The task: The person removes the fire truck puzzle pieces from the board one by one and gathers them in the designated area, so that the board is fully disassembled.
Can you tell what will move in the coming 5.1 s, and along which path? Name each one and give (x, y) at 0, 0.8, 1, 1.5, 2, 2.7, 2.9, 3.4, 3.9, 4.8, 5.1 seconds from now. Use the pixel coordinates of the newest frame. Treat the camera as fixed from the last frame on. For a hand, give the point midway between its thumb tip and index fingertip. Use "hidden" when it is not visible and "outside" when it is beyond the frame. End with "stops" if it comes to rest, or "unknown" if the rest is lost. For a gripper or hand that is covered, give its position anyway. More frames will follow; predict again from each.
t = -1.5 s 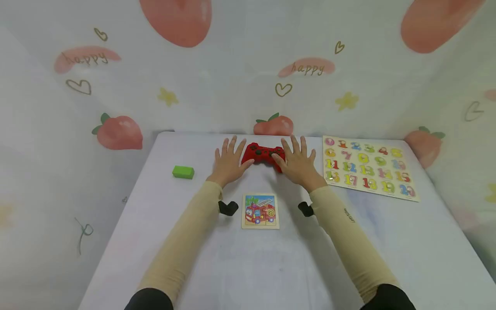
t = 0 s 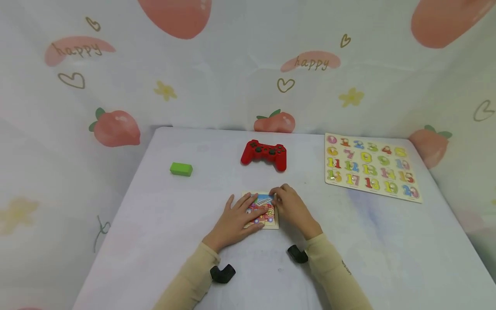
blue jigsaw corner piece with white ladder: (270, 200) (270, 199) (271, 198) (280, 196) (311, 201) (318, 198) stops
right hand: (269, 200) (269, 196) (268, 195) (281, 192) (311, 197) (319, 195) (319, 195) (306, 195) (271, 210) stops

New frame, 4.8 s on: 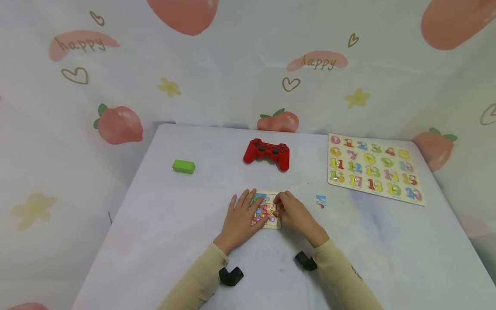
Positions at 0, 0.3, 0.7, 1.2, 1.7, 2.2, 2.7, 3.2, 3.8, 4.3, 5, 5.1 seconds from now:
red jigsaw piece with yellow hose reel: (271, 210) (271, 210) (271, 210) (272, 210) (302, 211) (324, 218) stops
right hand: (273, 210) (273, 207) (273, 205) (275, 205) (306, 208) (329, 214) (327, 213) (326, 214) (283, 216) (269, 217) stops

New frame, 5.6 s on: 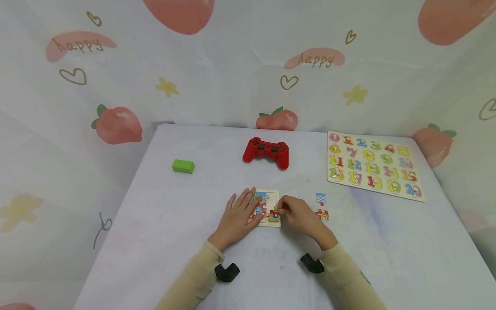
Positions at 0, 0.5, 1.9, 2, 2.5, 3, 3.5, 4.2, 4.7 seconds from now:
jigsaw corner piece with rear wheel: (274, 215) (315, 222) (326, 231) stops
right hand: (276, 213) (318, 220) (321, 223) (312, 217) (266, 202) (264, 201) (264, 200) (265, 195) (264, 196)

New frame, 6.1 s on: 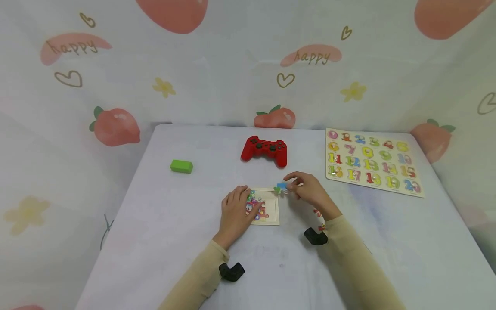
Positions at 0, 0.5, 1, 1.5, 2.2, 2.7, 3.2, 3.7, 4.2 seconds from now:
blue and green jigsaw edge piece: (281, 188) (300, 191) stops
red jigsaw piece with blue truck window: (261, 206) (261, 206) (261, 206) (261, 206) (261, 206) (261, 206) (259, 206) (259, 207) (292, 201)
right hand: (284, 186) (303, 190) (306, 188) (301, 195) (261, 207) (260, 204) (261, 201) (261, 200) (296, 196)

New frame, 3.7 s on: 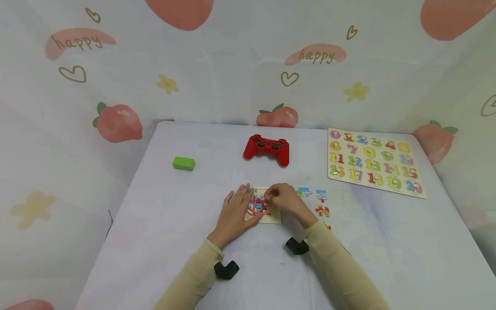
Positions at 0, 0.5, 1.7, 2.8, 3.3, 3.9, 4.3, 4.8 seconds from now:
red jigsaw piece with blue truck window: (261, 205) (295, 200) (306, 209) stops
jigsaw edge piece with front wheel: (262, 214) (262, 214) (262, 214) (262, 214) (262, 214) (260, 214) (260, 214) (296, 215)
right hand: (263, 199) (298, 195) (307, 208) (265, 215) (262, 215) (263, 215) (264, 211) (301, 212)

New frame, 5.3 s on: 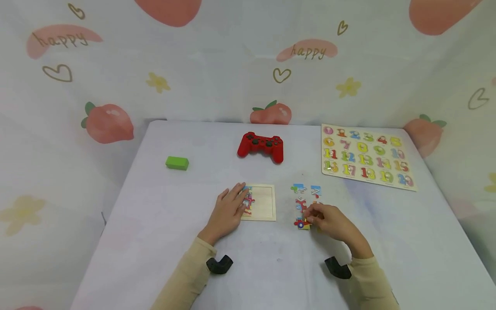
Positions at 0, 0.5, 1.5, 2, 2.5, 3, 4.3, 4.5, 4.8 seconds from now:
jigsaw corner piece with green tree: (248, 189) (248, 189) (248, 189) (248, 189) (248, 189) (246, 192) (269, 185) (278, 185) (281, 187)
left hand: (244, 197) (244, 198) (244, 203) (244, 210) stops
right hand: (306, 221) (306, 223) (280, 207) (249, 198) (248, 199) (248, 198) (271, 182) (282, 183) (283, 186)

